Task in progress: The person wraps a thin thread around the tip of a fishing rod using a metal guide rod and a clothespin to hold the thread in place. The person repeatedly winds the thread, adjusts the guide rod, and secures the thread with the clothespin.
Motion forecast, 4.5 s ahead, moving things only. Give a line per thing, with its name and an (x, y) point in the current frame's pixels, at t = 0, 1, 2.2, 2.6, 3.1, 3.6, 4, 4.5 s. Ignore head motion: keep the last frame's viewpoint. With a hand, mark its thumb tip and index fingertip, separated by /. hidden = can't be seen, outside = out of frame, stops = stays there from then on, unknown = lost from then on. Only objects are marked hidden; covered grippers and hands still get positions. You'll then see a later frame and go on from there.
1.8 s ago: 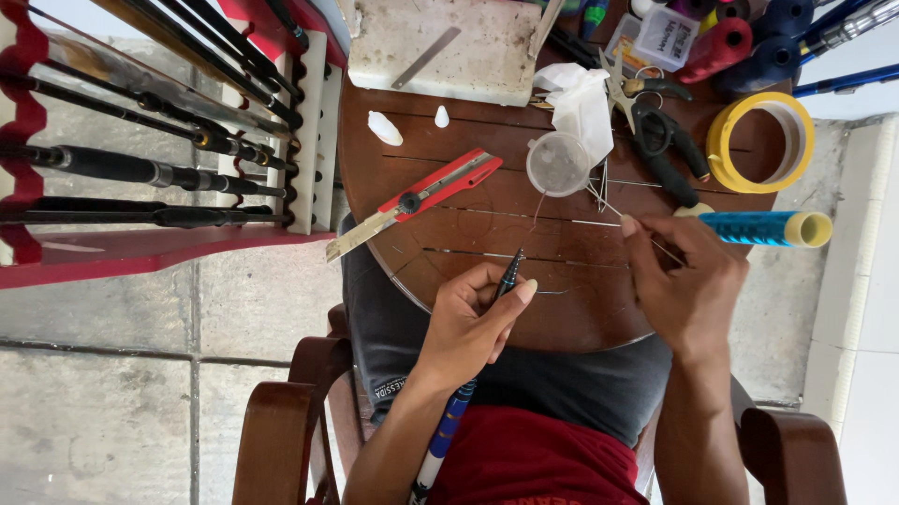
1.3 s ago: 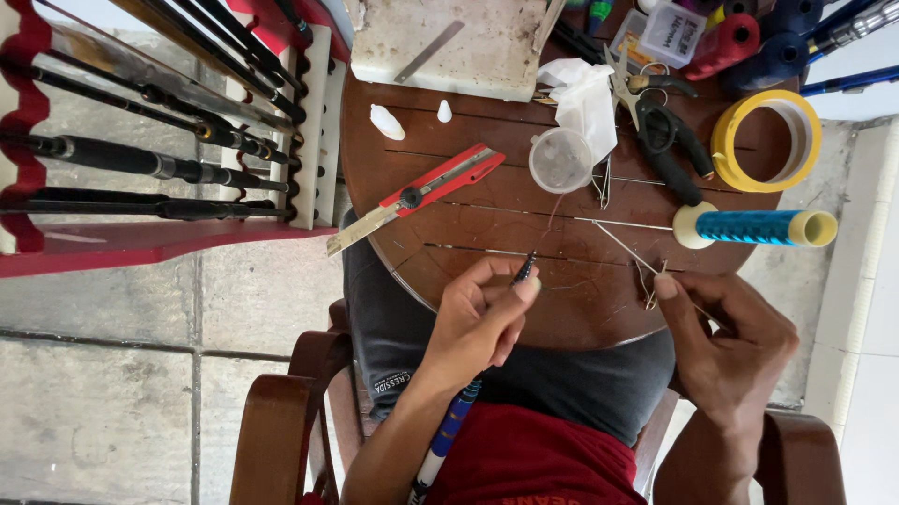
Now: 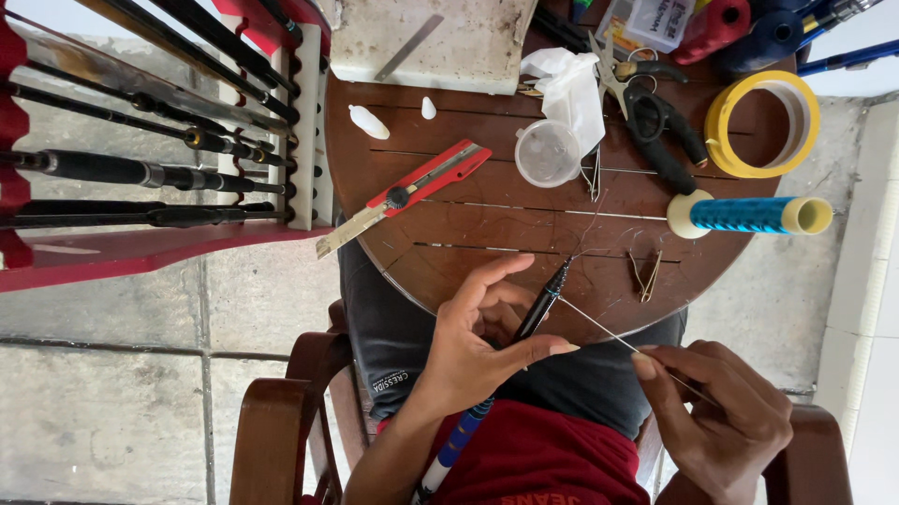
black and blue telescopic fishing rod: (493, 383) (490, 387) (491, 387) (475, 380) (500, 385) (512, 391) (522, 393) (533, 396)
thin pale stick: (631, 346) (637, 339) (440, 203) stops
gold metal nail clipper: (645, 275) (645, 275) (645, 275) (645, 275) (655, 289) (681, 342) (655, 325) (643, 329)
thin blue thread strand: hidden hidden hidden hidden (598, 266) (595, 291) hidden hidden
left hand: (565, 346)/(530, 260) (563, 338)/(539, 257) (565, 311)/(563, 312) (539, 291)/(544, 258) (558, 279)/(568, 275) (593, 312)/(602, 284) (607, 314)/(610, 311) (615, 329)/(599, 339)
right hand: (637, 352)/(650, 354) (644, 346)/(655, 352) (438, 221)/(460, 212) (646, 274)/(658, 266) (652, 293)/(657, 286) (691, 359)/(711, 323) (655, 358)/(704, 327) (631, 359)/(682, 335)

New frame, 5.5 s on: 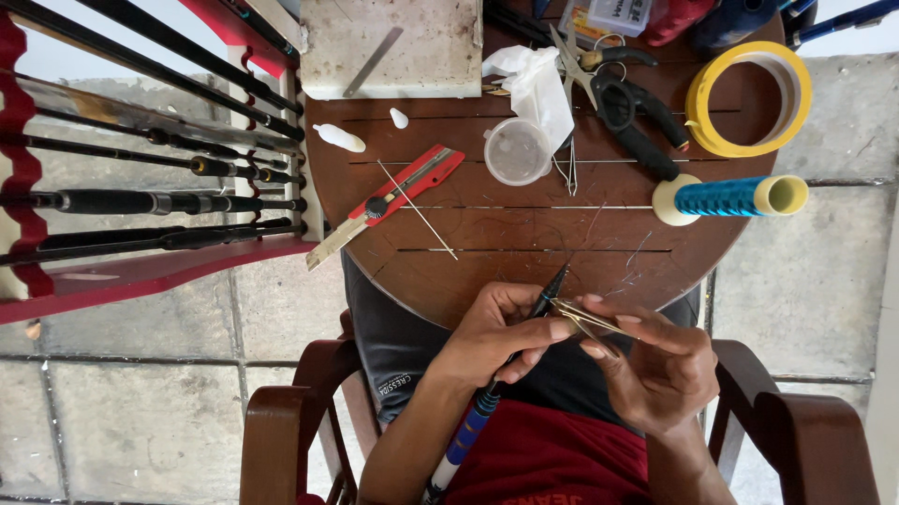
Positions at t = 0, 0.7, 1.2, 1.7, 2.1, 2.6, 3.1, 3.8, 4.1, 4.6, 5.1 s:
black and blue telescopic fishing rod: (490, 394) (454, 374) (441, 370) (449, 381) (474, 387) (480, 394) (479, 390) (490, 392) (495, 386) (486, 389) (479, 396)
gold metal nail clipper: (586, 321) (638, 291) (638, 286) (639, 278) stops
thin blue thread strand: hidden hidden hidden (527, 291) (542, 281) (543, 275) (556, 263) (548, 265) (572, 247) (546, 268) (583, 269)
left hand: (569, 327)/(566, 332) (521, 282)/(522, 284) (499, 268)/(504, 273) (517, 285)/(519, 280) (536, 298)/(528, 294) (544, 303)/(543, 290) (531, 304)/(538, 290) (555, 315)/(552, 296) (548, 346)/(534, 337) (547, 302)/(542, 278) (540, 297)/(537, 285)
right hand: (591, 351)/(632, 328) (643, 271)/(673, 251) (609, 280)/(624, 270) (529, 306)/(529, 297) (547, 283)/(544, 287) (541, 276)/(532, 281) (558, 273)/(561, 270) (553, 273)/(553, 281) (572, 254)/(572, 263) (545, 277)/(547, 280) (598, 307)/(605, 246)

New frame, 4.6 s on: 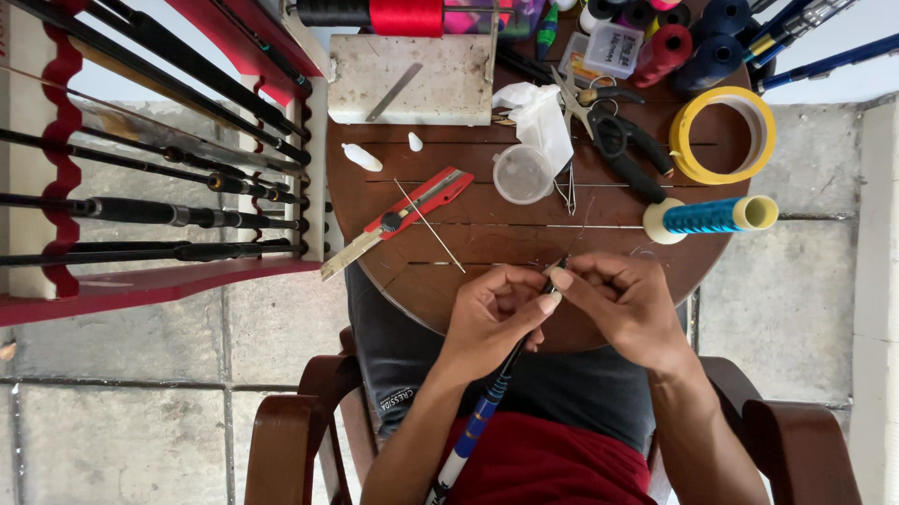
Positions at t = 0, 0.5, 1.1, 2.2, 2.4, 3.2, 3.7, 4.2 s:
black and blue telescopic fishing rod: (497, 384) (491, 392) (487, 400) (491, 392) (492, 391) (496, 388) (499, 393) (500, 397)
thin blue thread strand: (553, 271) (586, 274) (575, 295) (560, 298) (560, 298) (570, 293) (571, 305) (575, 306)
left hand: (554, 304)/(547, 284) (547, 299)/(543, 289) (550, 311)/(543, 297) (550, 314)/(538, 283) (551, 314)/(542, 284) (553, 317)/(546, 284) (557, 328)/(549, 294) (560, 335)/(557, 303)
right hand: (554, 278)/(555, 281) (602, 304)/(607, 249) (589, 319)/(590, 310) (566, 308)/(569, 320) (567, 306)/(571, 321) (574, 307)/(585, 329) (590, 309)/(596, 332) (585, 313)/(588, 331)

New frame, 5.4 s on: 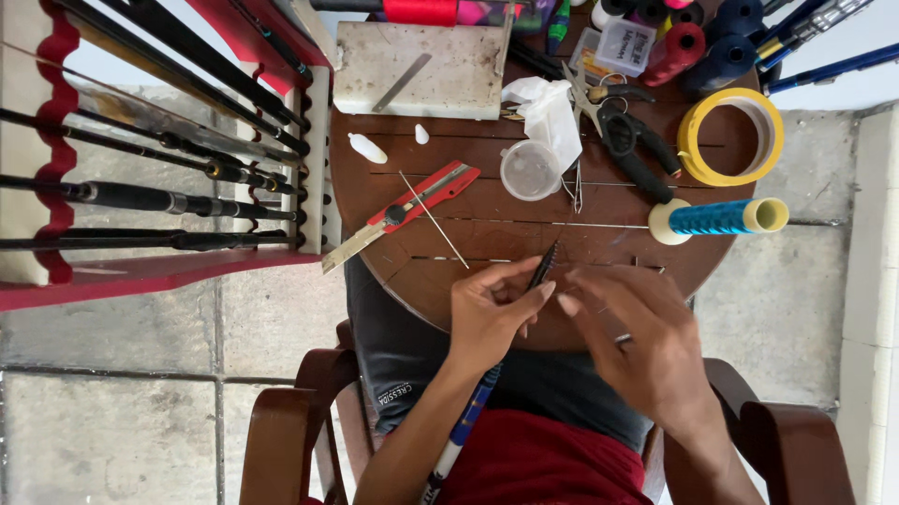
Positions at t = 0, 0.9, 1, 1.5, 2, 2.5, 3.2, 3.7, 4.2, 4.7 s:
black and blue telescopic fishing rod: (487, 382) (485, 381) (482, 378) (457, 363) (465, 370) (466, 369) (467, 369) (467, 374) (473, 386) (473, 391)
thin pale stick: (434, 220) (410, 208) (424, 205) (609, 224) (602, 220) (599, 219) (598, 218) (609, 229) (612, 320) (599, 319)
thin blue thread strand: (565, 283) (543, 275) (541, 274) (531, 271) (541, 270) (543, 267) (545, 267) (545, 275) hidden hidden
left hand: (551, 288)/(542, 261) (541, 284)/(538, 270) (533, 284)/(530, 272) (503, 274)/(488, 247) (515, 282)/(499, 254) (515, 282)/(500, 254) (517, 282)/(502, 254) (518, 287)/(502, 258) (525, 298)/(514, 268) (530, 301)/(520, 272)
right hand: (564, 304)/(565, 282) (427, 238)/(433, 222) (438, 239)/(439, 219) (612, 223)/(615, 229) (603, 214)/(605, 218) (599, 214)/(598, 213) (597, 212)/(598, 213) (609, 228)/(618, 228) (619, 332)/(627, 327) (600, 328)/(607, 322)

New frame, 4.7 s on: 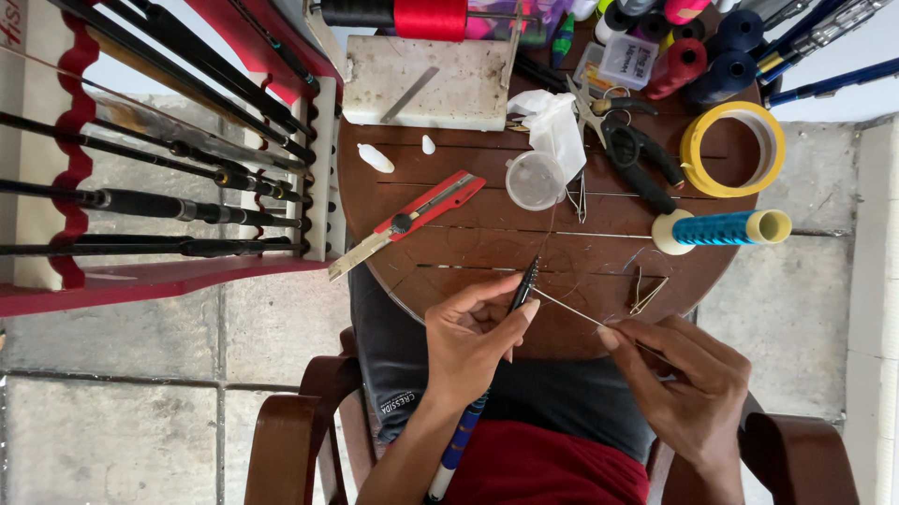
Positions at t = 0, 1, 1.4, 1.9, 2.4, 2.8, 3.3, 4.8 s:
black and blue telescopic fishing rod: (478, 397) (473, 394) (491, 386) (503, 388) (467, 383) (478, 385) (484, 388) (478, 409)
thin pale stick: (603, 325) (608, 321) (528, 256) (437, 222) stops
gold metal nail clipper: (646, 292) (646, 292) (646, 292) (646, 292) (646, 292) (646, 292) (637, 299) (546, 274)
thin blue thread strand: hidden hidden hidden hidden (548, 283) (561, 282) (567, 264) hidden
left hand: (534, 308)/(524, 279) (528, 302)/(519, 274) (548, 298)/(545, 276) (558, 306)/(552, 323) (522, 295)/(515, 268) (534, 300)/(516, 262) (532, 282)/(532, 275) (547, 318)/(542, 283)
right hand: (603, 335)/(611, 329) (610, 329)/(618, 321) (530, 269)/(536, 266) (441, 234)/(456, 235) (618, 263)/(625, 271) (627, 290)/(655, 286) (635, 299)/(643, 298) (575, 306)/(536, 256)

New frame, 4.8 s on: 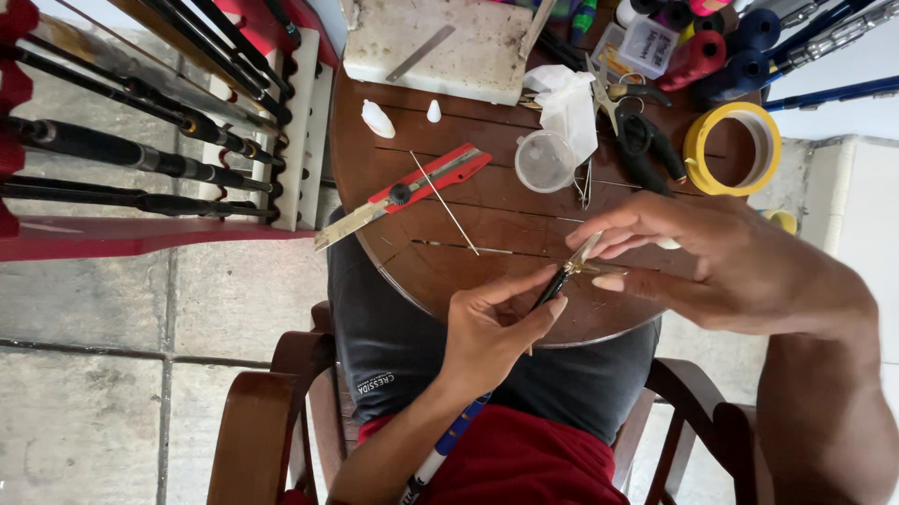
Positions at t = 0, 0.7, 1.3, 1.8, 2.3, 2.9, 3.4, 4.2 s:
black and blue telescopic fishing rod: (485, 394) (488, 395) (489, 392) (486, 375) (468, 369) (489, 381) (500, 380) (500, 378)
gold metal nail clipper: (586, 258) (584, 268) (588, 268) (648, 177) (616, 297) (647, 284) stops
thin blue thread strand: hidden hidden hidden (591, 246) (561, 254) (573, 273) (584, 292) (594, 306)
left hand: (562, 304)/(558, 268) (566, 305)/(561, 272) (565, 302)/(561, 267) (556, 286)/(535, 240) (532, 279)/(517, 265) (555, 304)/(543, 286) (565, 300)/(557, 269) (555, 311)/(544, 267)
right hand: (610, 293)/(572, 238) (610, 303)/(575, 253) (611, 292)/(578, 257) (643, 215)/(644, 134) (607, 300)/(613, 301) (622, 292)/(631, 266) (606, 308)/(604, 302) (644, 321)/(647, 328)

